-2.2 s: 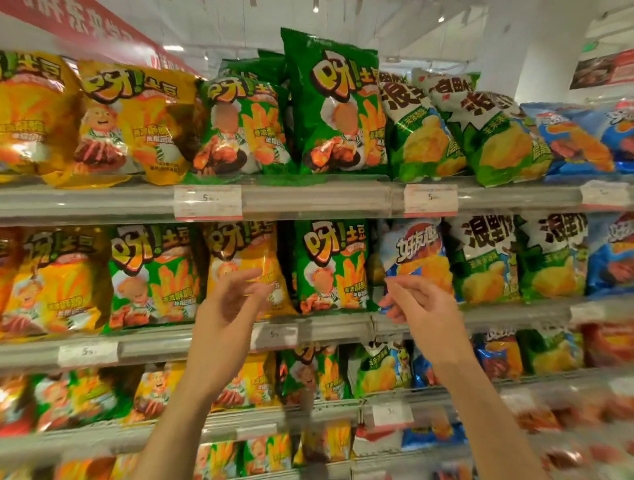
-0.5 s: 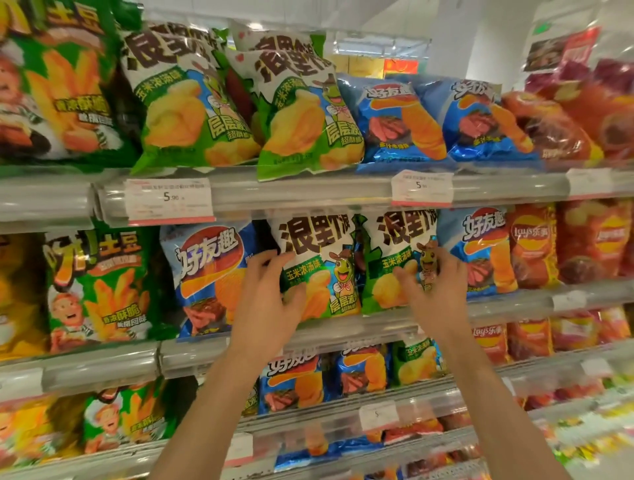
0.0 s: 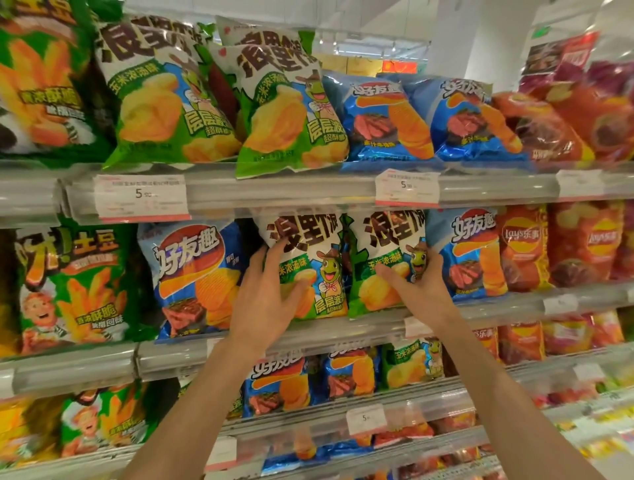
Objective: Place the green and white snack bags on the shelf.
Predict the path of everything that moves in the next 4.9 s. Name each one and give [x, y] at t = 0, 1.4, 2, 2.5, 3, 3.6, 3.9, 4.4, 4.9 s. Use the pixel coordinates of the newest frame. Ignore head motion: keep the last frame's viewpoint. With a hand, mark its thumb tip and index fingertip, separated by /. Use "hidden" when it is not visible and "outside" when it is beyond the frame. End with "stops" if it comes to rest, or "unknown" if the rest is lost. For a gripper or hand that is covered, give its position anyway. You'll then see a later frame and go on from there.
blue chip bag: [194, 277] [194, 277] [198, 278] [201, 279] [214, 285] [333, 289] [328, 286] [323, 292] [385, 279]
green and white chip bag: [388, 259] [324, 311] [142, 328] [66, 339] [40, 335] [197, 281] [205, 274] [206, 272] [197, 275]
left hand: [307, 277]/[283, 237] [314, 317]/[298, 280] [121, 334]/[112, 301] [21, 351]/[28, 317] outside [169, 265]/[150, 255] [184, 261]/[172, 248] [190, 271]/[151, 249] [299, 283]/[288, 253]
right hand: [378, 270]/[414, 247] [355, 310]/[346, 306] [201, 296]/[214, 292] [206, 278]/[233, 269] [228, 264]/[253, 254] [353, 281]/[364, 264] [347, 275]/[355, 257] [337, 286]/[345, 265] [404, 276]/[403, 267]

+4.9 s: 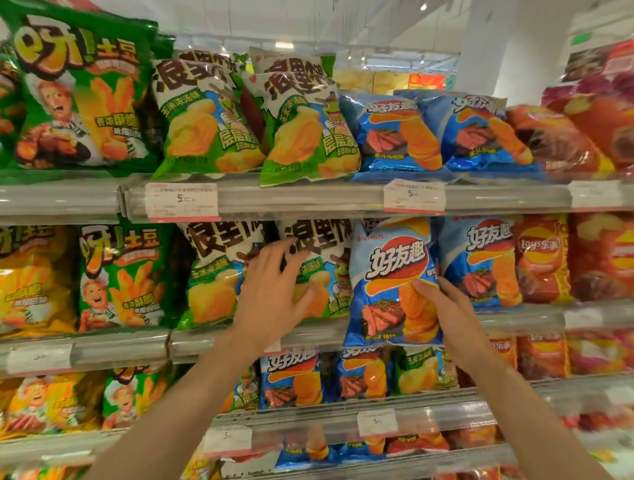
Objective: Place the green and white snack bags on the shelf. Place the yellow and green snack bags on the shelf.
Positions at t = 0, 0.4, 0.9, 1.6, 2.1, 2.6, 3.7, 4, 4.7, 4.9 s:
blue chip bag: [394, 283] [395, 269] stops
left hand: [313, 283]/[303, 254] [342, 284]/[328, 242] [341, 283]/[326, 244] [342, 285]/[327, 245] [337, 283]/[327, 243] [271, 343]/[266, 327] outside outside outside outside
right hand: [413, 280]/[412, 272] [417, 256]/[418, 257] [371, 273]/[414, 243] [384, 266]/[415, 242] [384, 273]/[412, 251] [389, 357]/[386, 354] [139, 419]/[133, 425] [118, 383]/[109, 388] [43, 316]/[43, 308] [25, 299]/[67, 277]

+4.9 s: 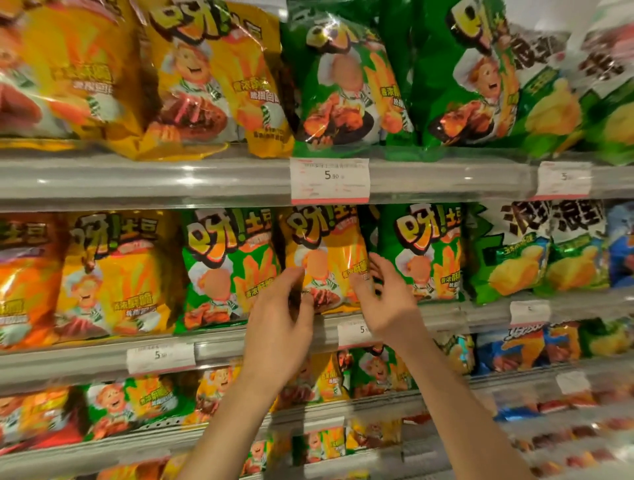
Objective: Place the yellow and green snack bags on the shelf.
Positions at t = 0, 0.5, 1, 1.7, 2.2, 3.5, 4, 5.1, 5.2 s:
yellow potato stick bag: [325, 257] [329, 258] [334, 291] [241, 308] [162, 301] [229, 293] [226, 291] [238, 266] [238, 265]
green potato stick bag: [228, 267] [228, 267] [228, 267] [228, 267] [261, 267] [331, 263] [326, 260] [335, 261] [338, 260]
left hand: [309, 293]/[303, 266] [290, 282]/[299, 259] [315, 290]/[297, 262] [224, 335]/[191, 294] [135, 319]/[112, 317] [207, 281]/[202, 280] [177, 278]/[180, 257] [244, 286]/[218, 240] [244, 282]/[217, 237]
right hand: [352, 276]/[364, 255] [356, 253]/[362, 244] [364, 303]/[368, 279] [267, 340]/[277, 305] [257, 271]/[285, 251] [340, 264]/[355, 243] [253, 281]/[260, 264] [299, 281]/[339, 236] [298, 274]/[338, 235]

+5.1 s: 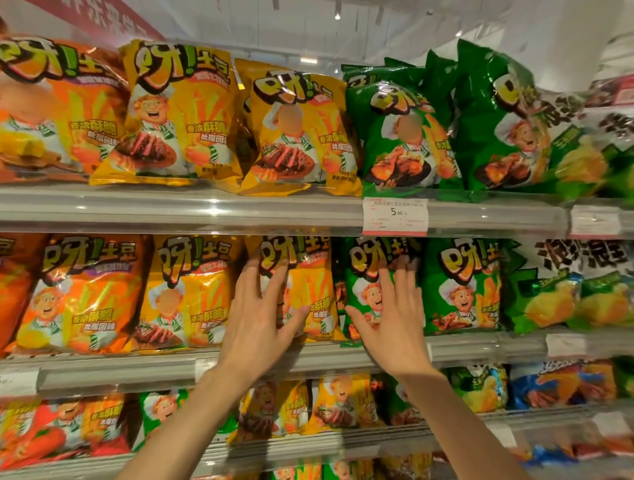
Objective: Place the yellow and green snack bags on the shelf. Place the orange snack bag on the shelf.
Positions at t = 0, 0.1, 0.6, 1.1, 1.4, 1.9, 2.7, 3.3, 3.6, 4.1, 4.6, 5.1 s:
red potato stick bag: [64, 431] [64, 431] [64, 431] [64, 431] [64, 431] [64, 431] [64, 431] [51, 427] [44, 428] [27, 437] outside outside
left hand: [306, 305]/[282, 263] [305, 302]/[281, 261] [290, 311]/[275, 267] [205, 364]/[201, 342] [161, 394]/[158, 378] [27, 404]/[27, 387] outside [20, 436]/[24, 418] [22, 425]/[36, 408] outside outside outside
right hand: [352, 304]/[386, 264] [350, 297]/[384, 263] [371, 310]/[384, 281] [338, 391]/[335, 386] [305, 396]/[300, 404] [206, 389]/[205, 402] [74, 417]/[54, 432] [95, 429]/[109, 421] [89, 422]/[94, 411] [63, 421]/[72, 418] outside outside

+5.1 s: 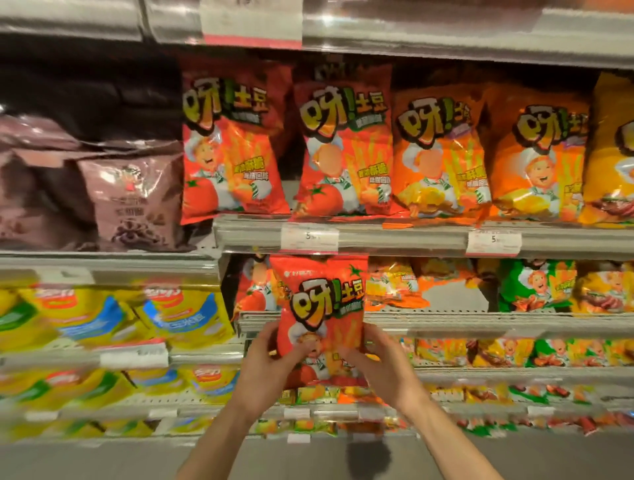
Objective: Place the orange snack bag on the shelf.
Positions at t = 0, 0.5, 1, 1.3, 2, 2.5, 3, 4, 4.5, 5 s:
red potato stick bag: [320, 319] [265, 307] [271, 308] [285, 307] [344, 297] [351, 293] [344, 293] [327, 285] stops
orange potato stick bag: [327, 284] [335, 280] [339, 281] [357, 281] [452, 286] [457, 286] stops
left hand: [315, 342]/[298, 321] [259, 322]/[251, 313] [261, 315]/[257, 308] [270, 308]/[265, 302] [333, 285]/[320, 288] [339, 278]/[339, 280] [336, 277]/[324, 271] [307, 315]/[302, 281] [309, 304]/[301, 280] [337, 313]/[333, 300]
right hand: [347, 348]/[340, 339] [337, 287]/[355, 300] [338, 277]/[356, 274] [367, 277]/[384, 270] [476, 288]/[486, 284] [480, 290]/[497, 282] [363, 303]/[366, 295] [377, 297]/[386, 276] [377, 300]/[386, 276] [458, 352]/[453, 346]

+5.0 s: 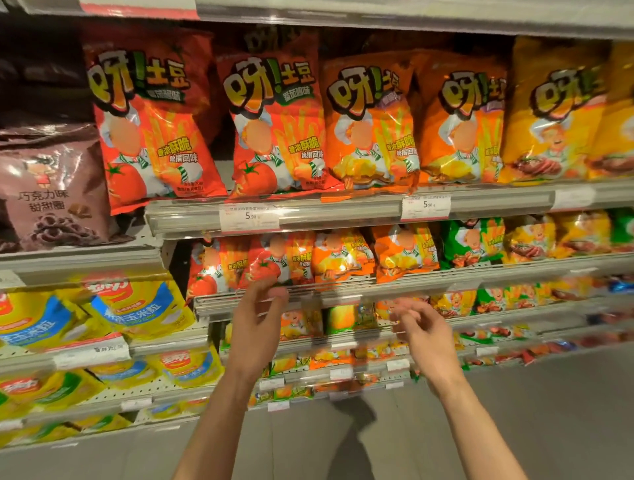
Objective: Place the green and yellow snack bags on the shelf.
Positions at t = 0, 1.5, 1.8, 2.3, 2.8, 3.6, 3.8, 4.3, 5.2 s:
green potato stick bag: [473, 240] [473, 240] [472, 243] [472, 242] [488, 245] [575, 277] [626, 281] outside outside
left hand: [284, 288]/[280, 276] [454, 256]/[461, 248] [463, 251]/[440, 241] [468, 243]/[438, 236] [470, 246]/[461, 243] [557, 291]/[547, 289] [602, 297]/[598, 295] outside outside
right hand: [399, 311]/[395, 305] [537, 251]/[534, 251] [498, 237]/[492, 231] [492, 232]/[481, 229] [512, 232]/[498, 235] [601, 293]/[577, 296] outside/[629, 296] outside outside

